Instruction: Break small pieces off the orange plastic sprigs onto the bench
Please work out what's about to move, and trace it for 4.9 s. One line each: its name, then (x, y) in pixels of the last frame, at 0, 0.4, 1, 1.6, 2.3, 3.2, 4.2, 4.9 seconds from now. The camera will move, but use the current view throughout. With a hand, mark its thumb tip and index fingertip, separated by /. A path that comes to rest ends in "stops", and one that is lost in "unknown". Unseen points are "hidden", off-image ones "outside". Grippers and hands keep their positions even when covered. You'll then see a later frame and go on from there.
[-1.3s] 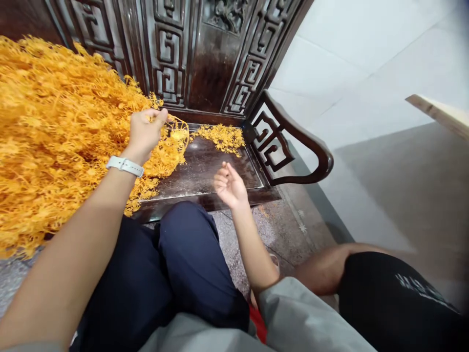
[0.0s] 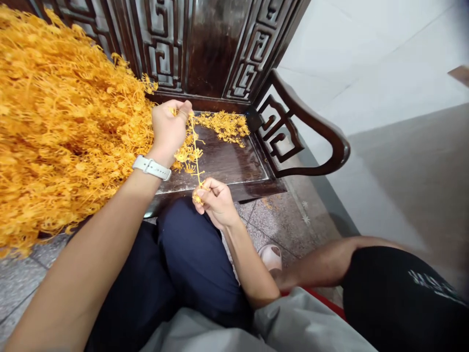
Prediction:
orange plastic sprig: (191, 149) (179, 136) (167, 122) (171, 126) (195, 142) (156, 125) (218, 163) (184, 145)
small orange plastic piece: (197, 198) (196, 236) (227, 207) hidden hidden hidden hidden hidden
right hand: (196, 191)/(206, 197) (193, 232)/(205, 228) (226, 201)/(226, 194) (225, 164)/(220, 164) (209, 156)/(210, 165) (220, 170)/(218, 169) (240, 192)/(232, 201) (225, 179)/(216, 173)

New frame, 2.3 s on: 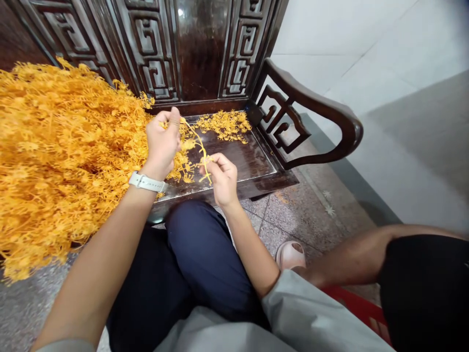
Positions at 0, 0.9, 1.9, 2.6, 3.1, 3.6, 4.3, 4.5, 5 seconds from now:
orange plastic sprig: (189, 149) (154, 138) (211, 165) (182, 152) (204, 160) (196, 158) (165, 139) (143, 137) (157, 135)
small orange plastic piece: hidden hidden hidden hidden hidden hidden (201, 270) (230, 308) hidden
left hand: (179, 100)/(178, 126) (132, 95)/(139, 122) (219, 133)/(213, 148) (175, 116)/(176, 132) (212, 124)/(210, 142) (192, 115)/(193, 131) (147, 109)/(143, 118) (127, 102)/(122, 112) (146, 104)/(141, 118)
right hand: (203, 159)/(205, 168) (217, 171)/(216, 170) (228, 192)/(224, 200) (224, 179)/(216, 175) (211, 163)/(221, 150) (218, 162)/(225, 174) (184, 262)/(210, 263) outside/(240, 309) (218, 164)/(213, 163)

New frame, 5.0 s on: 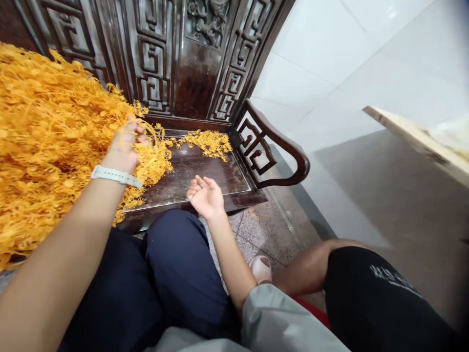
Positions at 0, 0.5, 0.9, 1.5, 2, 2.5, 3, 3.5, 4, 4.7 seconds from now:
orange plastic sprig: (149, 143) (192, 180) (199, 184) (207, 161) (180, 159) (174, 154) (169, 157) (156, 124) (184, 153) (202, 168)
left hand: (144, 114)/(137, 125) (201, 143)/(197, 148) (208, 175)/(206, 169) (183, 158)/(191, 152) (169, 142)/(171, 137) (161, 145)/(157, 134) (158, 142)/(150, 136) (143, 126)/(139, 123) (184, 136)/(184, 155) (203, 156)/(198, 172)
right hand: (203, 177)/(199, 175) (206, 150)/(204, 145) (241, 147)/(228, 150) (228, 167)/(228, 159) (198, 192)/(198, 187) (214, 191)/(210, 177) (194, 206)/(192, 201) (202, 229)/(204, 233) (206, 185)/(208, 179) (210, 177)/(212, 177)

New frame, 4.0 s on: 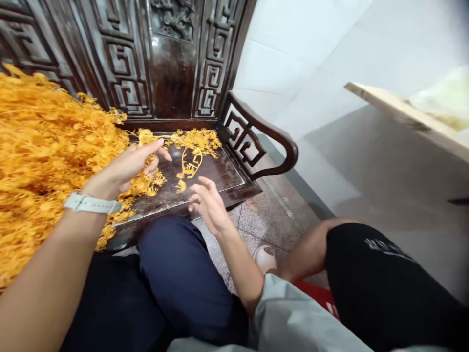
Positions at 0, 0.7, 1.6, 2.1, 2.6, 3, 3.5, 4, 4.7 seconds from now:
orange plastic sprig: (169, 156) (189, 169) (153, 170) (124, 158) (154, 159) (174, 168) (146, 157) (175, 170) (137, 158)
left hand: (166, 138)/(169, 158) (188, 156)/(186, 174) (138, 141)/(132, 145) (98, 126)/(99, 135) (139, 134)/(133, 141) (167, 139)/(164, 149) (134, 129)/(132, 132) (178, 140)/(177, 146) (136, 129)/(132, 132)
right hand: (194, 186)/(199, 179) (199, 177)/(202, 177) (179, 203)/(181, 220) outside/(186, 344) (193, 184)/(185, 185) (185, 175)/(190, 177) (207, 244)/(205, 242) (190, 173)/(191, 171) (212, 351)/(214, 334)

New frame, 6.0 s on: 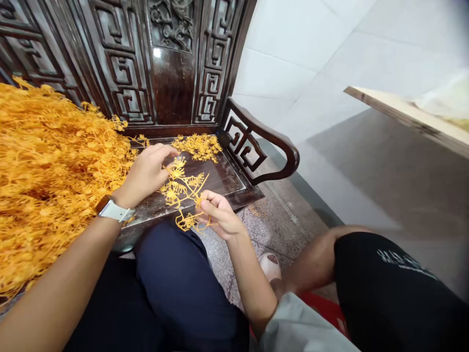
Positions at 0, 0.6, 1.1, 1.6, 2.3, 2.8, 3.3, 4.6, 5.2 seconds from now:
orange plastic sprig: (184, 192) (187, 178) (197, 177) (196, 182) (201, 187) (200, 185) (151, 158) (187, 185) (168, 171)
small orange plastic piece: hidden hidden hidden hidden hidden (238, 193) (288, 328) hidden hidden
left hand: (174, 172)/(178, 160) (183, 167)/(176, 154) (184, 180)/(186, 178) (177, 181)/(179, 182) (200, 175)/(206, 189) (185, 167)/(179, 183) (150, 145)/(152, 156) (201, 169)/(204, 187) (171, 141)/(173, 168)
right hand: (201, 203)/(206, 208) (201, 202)/(198, 200) (206, 194)/(212, 174) (208, 204)/(215, 176) (228, 183)/(226, 186) (234, 197)/(241, 203) (264, 339)/(269, 343) (198, 203)/(196, 212) outside

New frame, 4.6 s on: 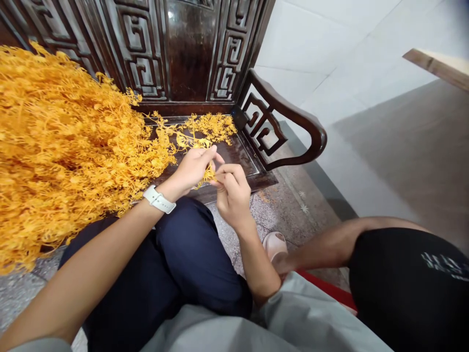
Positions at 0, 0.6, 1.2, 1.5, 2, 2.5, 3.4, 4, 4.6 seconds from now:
orange plastic sprig: (204, 159) (184, 145) (201, 163) (201, 161) (179, 145) (196, 160) (176, 147) (195, 157) (200, 165)
left hand: (219, 144)/(221, 164) (189, 112)/(189, 141) (208, 136)/(209, 159) (210, 138)/(207, 162) (175, 111)/(181, 139) (205, 132)/(204, 159) (173, 118)/(178, 139) (196, 129)/(200, 151) (208, 146)/(207, 161)
right hand: (216, 177)/(213, 186) (270, 342)/(249, 313) (212, 162)/(211, 168) (211, 176)/(207, 184) (226, 207)/(212, 209) (211, 165)/(210, 167) (255, 303)/(252, 280) (206, 170)/(207, 170) (198, 189)/(202, 202)

